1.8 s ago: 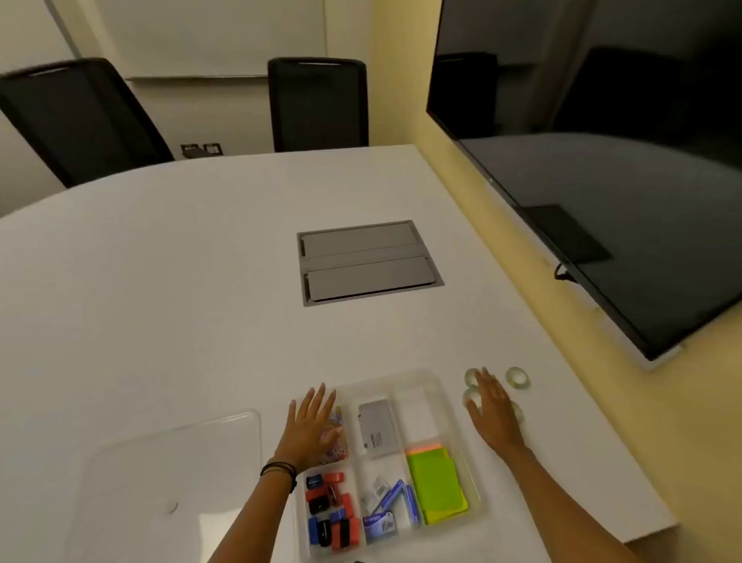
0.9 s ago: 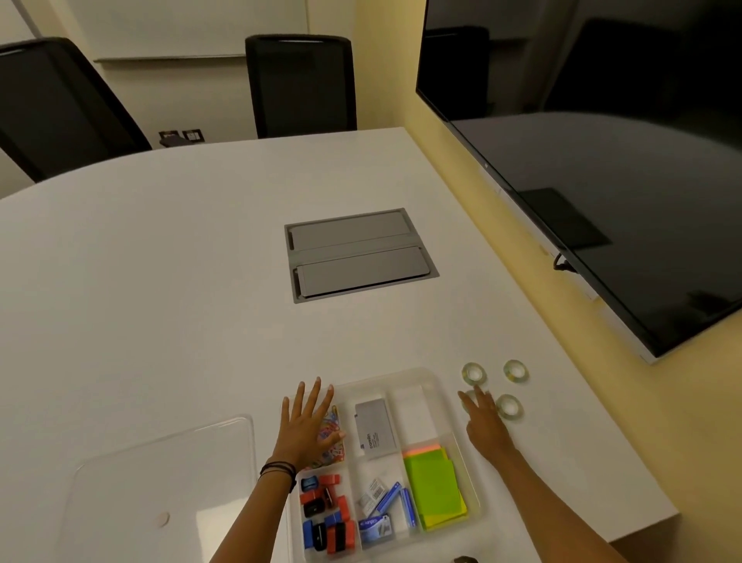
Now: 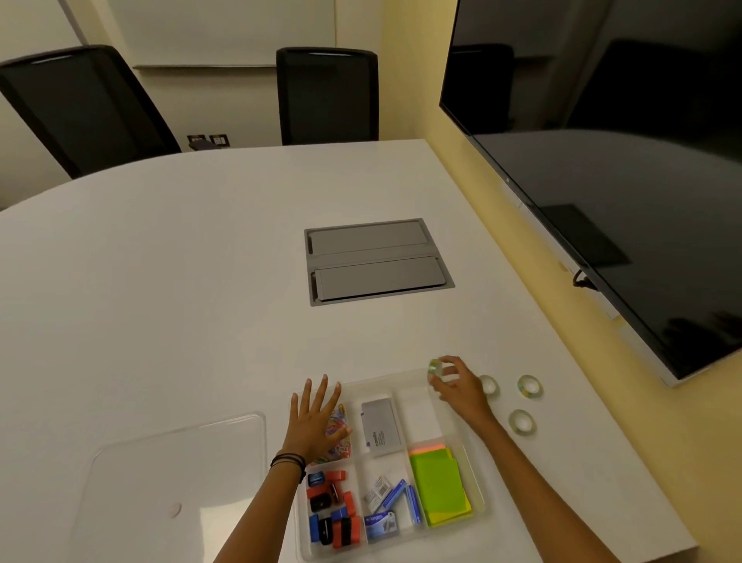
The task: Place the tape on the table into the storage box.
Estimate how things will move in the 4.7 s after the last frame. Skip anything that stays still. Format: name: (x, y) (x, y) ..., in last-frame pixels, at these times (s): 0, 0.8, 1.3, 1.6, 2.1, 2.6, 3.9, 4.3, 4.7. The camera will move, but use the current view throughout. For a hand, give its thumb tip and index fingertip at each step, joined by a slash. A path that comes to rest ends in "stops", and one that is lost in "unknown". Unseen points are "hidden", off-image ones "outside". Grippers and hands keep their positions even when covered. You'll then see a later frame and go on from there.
clear tape roll: (438, 369) (396, 402) stops
clear tape roll: (488, 387) (488, 387) (488, 387) (475, 411) (474, 419) (469, 424) (413, 399) stops
right hand: (427, 376)/(436, 362) (412, 380)/(408, 375) (471, 414)/(471, 389) (488, 408)/(479, 404) (478, 432)/(468, 411) (471, 433)/(469, 410) (420, 399)/(402, 388) (456, 391)/(443, 379) (505, 443)/(509, 414)

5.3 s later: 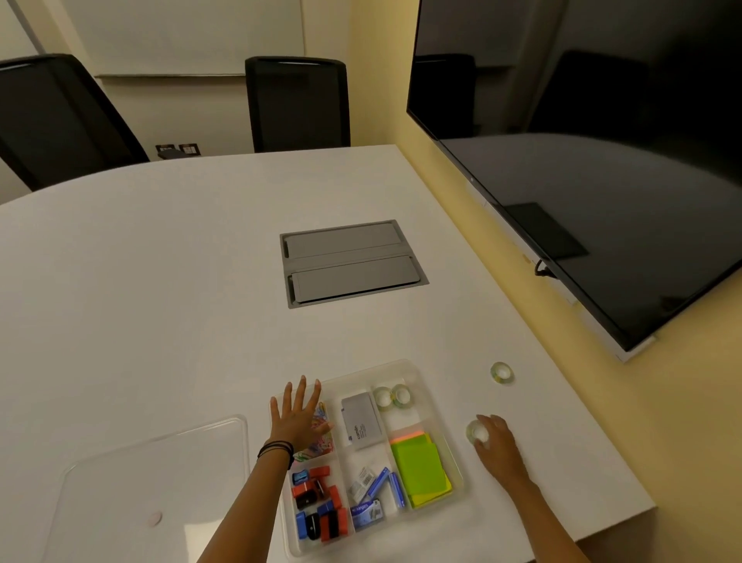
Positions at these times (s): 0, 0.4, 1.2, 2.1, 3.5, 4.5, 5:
clear tape roll: (478, 433) (469, 445) (396, 405) (392, 421) stops
clear tape roll: (501, 373) (501, 373) (501, 373) (502, 371) (484, 392) (435, 373) hidden
right hand: (477, 444)/(478, 420) (476, 457)/(467, 433) (390, 410)/(396, 395) (496, 393)/(497, 384) (481, 395)/(479, 385) (427, 377)/(431, 366) (397, 410)/(395, 394)

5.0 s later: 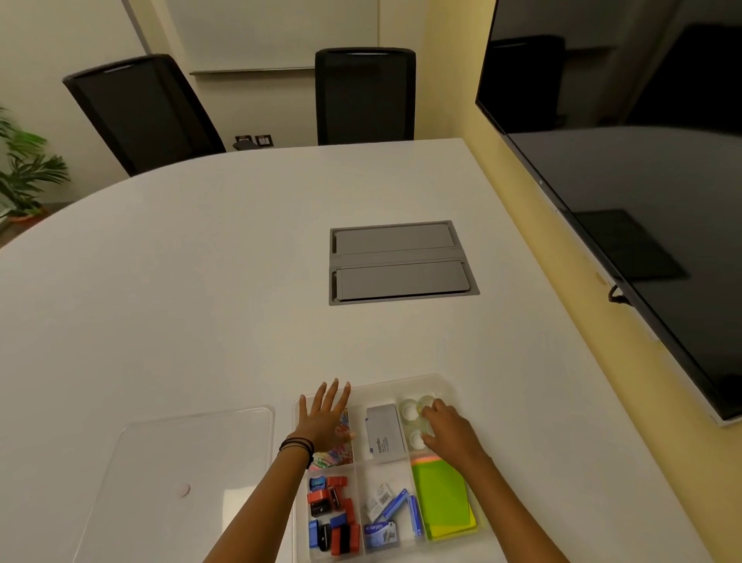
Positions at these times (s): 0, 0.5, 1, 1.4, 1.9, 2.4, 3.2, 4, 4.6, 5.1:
clear tape roll: (428, 404) (428, 404) hidden hidden hidden hidden hidden (410, 401) stops
right hand: (423, 430)/(424, 411) (429, 429)/(423, 416) (427, 414)/(421, 398) (421, 416)/(414, 391) (417, 417)/(405, 401) (404, 417)/(398, 399) (417, 412)/(406, 398) (418, 402)/(412, 389) (422, 429)/(412, 423) (419, 433)/(424, 427)

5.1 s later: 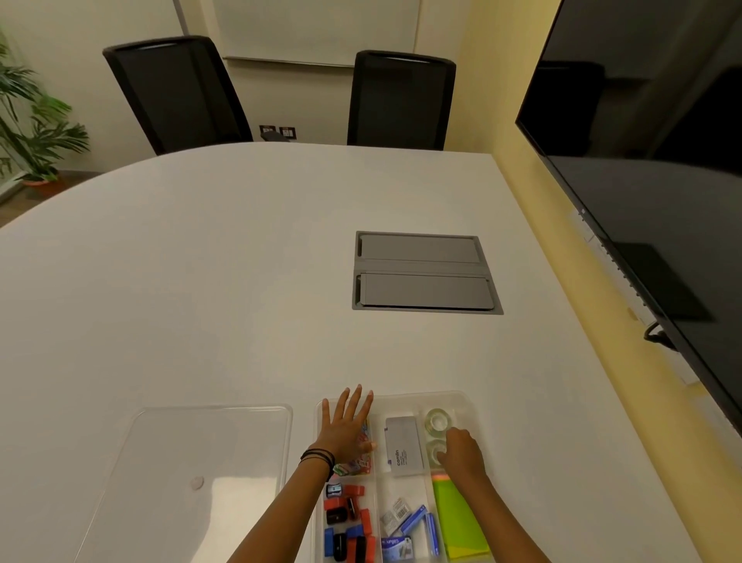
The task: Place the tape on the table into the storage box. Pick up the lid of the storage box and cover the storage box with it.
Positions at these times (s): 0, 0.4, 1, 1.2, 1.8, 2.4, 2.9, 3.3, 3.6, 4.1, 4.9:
clear plastic lid with red dot: (197, 483) (197, 483) (197, 483) (197, 483) (197, 483) (197, 483) (197, 483) (197, 483) (197, 483) (183, 489) (159, 436)
left hand: (377, 443)/(368, 391) (377, 442)/(369, 391) (377, 442)/(368, 391) (377, 442)/(369, 391) (377, 442)/(369, 390) (378, 434)/(371, 384) (377, 432)/(372, 383) (293, 423)/(289, 395) (194, 459)/(186, 438) (104, 498)/(102, 487) (47, 433)/(57, 419)
right hand: (440, 451)/(445, 445) (449, 445)/(446, 449) (455, 442)/(452, 448) (456, 440)/(452, 448) (454, 439)/(453, 449) (456, 437)/(448, 446) (446, 439)/(450, 425) (360, 446)/(350, 436) (301, 469)/(296, 457) (269, 477)/(288, 460) (306, 425)/(277, 404)

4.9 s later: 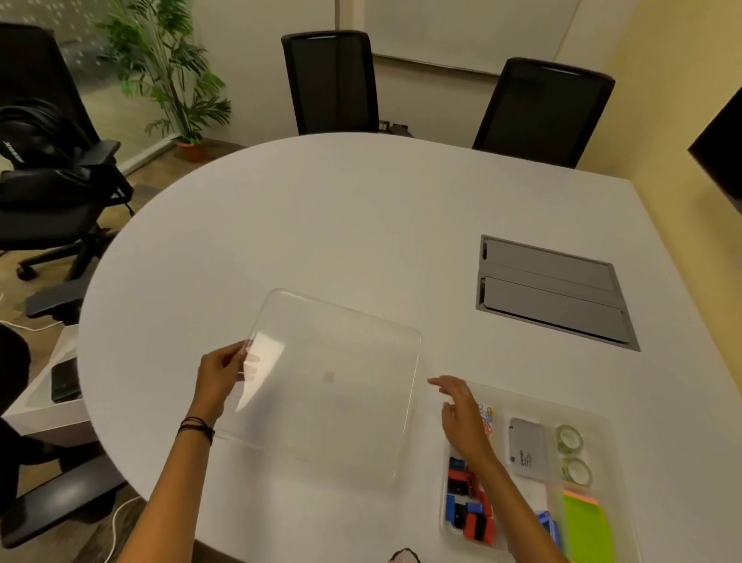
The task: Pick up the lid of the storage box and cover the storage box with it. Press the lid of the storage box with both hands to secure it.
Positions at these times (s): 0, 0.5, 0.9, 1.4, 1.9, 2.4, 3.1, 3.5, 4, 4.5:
clear plastic lid with red dot: (328, 377) (411, 380) (498, 396) (594, 396) (602, 432) (558, 466) (549, 469) (549, 458) (550, 462) (555, 470)
left hand: (246, 350)/(250, 341) (311, 344)/(321, 337) (375, 334)/(385, 319) (438, 354)/(448, 348) (461, 386)/(464, 395) (450, 430)/(440, 418) (448, 435)/(442, 434) (452, 419)/(447, 414) (451, 469)/(439, 434) (446, 508)/(440, 451)
right hand: (451, 405)/(429, 378) (493, 422)/(489, 380) (589, 425)/(586, 404) (697, 431)/(701, 413) (694, 438)/(700, 439) (640, 472)/(632, 474) (632, 487)/(624, 478) (623, 478)/(624, 469) (629, 533)/(626, 524) outside

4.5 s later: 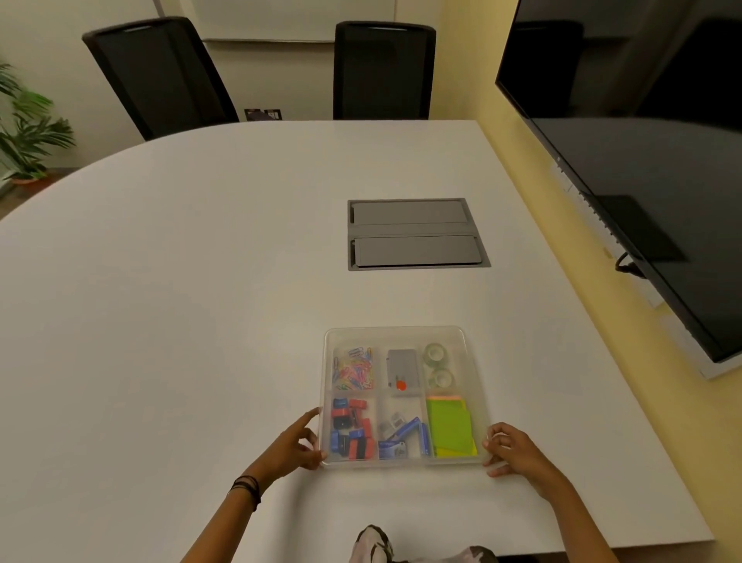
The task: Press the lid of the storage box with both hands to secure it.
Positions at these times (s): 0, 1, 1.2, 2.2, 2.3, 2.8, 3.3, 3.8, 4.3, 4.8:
left hand: (325, 453)/(319, 407) (350, 455)/(344, 386) (363, 463)/(363, 393) (360, 459)/(363, 382) (362, 459)/(359, 383) (354, 384)/(333, 348) (358, 377)/(334, 345) (368, 355)/(354, 335) (382, 353)/(375, 324) (376, 348)/(373, 327)
right hand: (483, 443)/(489, 444) (456, 447)/(464, 390) (430, 463)/(458, 391) (446, 393)/(459, 410) (443, 390)/(461, 393) (444, 379)/(459, 363) (448, 369)/(460, 343) (446, 352)/(454, 329) (420, 347)/(418, 324) (404, 346)/(404, 326)

